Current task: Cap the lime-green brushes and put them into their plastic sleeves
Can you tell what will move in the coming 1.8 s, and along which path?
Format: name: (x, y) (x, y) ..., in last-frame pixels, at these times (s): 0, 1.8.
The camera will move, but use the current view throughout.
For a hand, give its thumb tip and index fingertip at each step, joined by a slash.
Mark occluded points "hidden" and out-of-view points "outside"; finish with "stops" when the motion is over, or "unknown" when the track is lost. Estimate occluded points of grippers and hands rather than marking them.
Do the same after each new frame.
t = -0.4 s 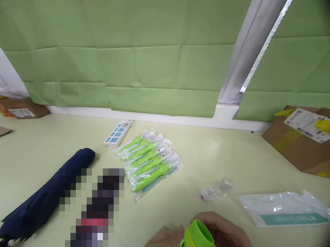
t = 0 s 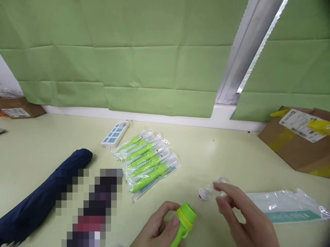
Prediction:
lime-green brush handle: (183, 224) (180, 230)
white brush head with red base: (205, 193) (202, 208)
left hand: (182, 215)/(186, 216) (184, 236)/(190, 206)
right hand: (213, 201)/(211, 188) (223, 193)/(224, 177)

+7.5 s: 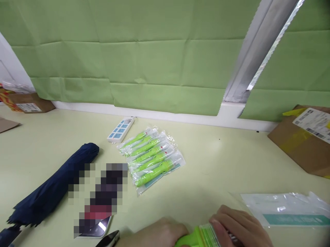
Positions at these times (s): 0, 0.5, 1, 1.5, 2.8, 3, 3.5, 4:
lime-green brush handle: (191, 239) (189, 232) (190, 236) (190, 232) outside outside outside (248, 222)
clear plastic cap: hidden (208, 229) (210, 232) (214, 226) (288, 216) (287, 215) (281, 212) (225, 187)
clear plastic sleeve with teal stripe: (286, 209) (286, 209) (286, 209) (286, 209) (321, 221) (306, 213) (284, 205) (227, 178)
left hand: outside (186, 243)/(179, 237) outside/(181, 241) (190, 241)/(186, 237) (262, 233)/(261, 229) (258, 243)/(257, 216) outside/(275, 232) (207, 210)/(211, 211)

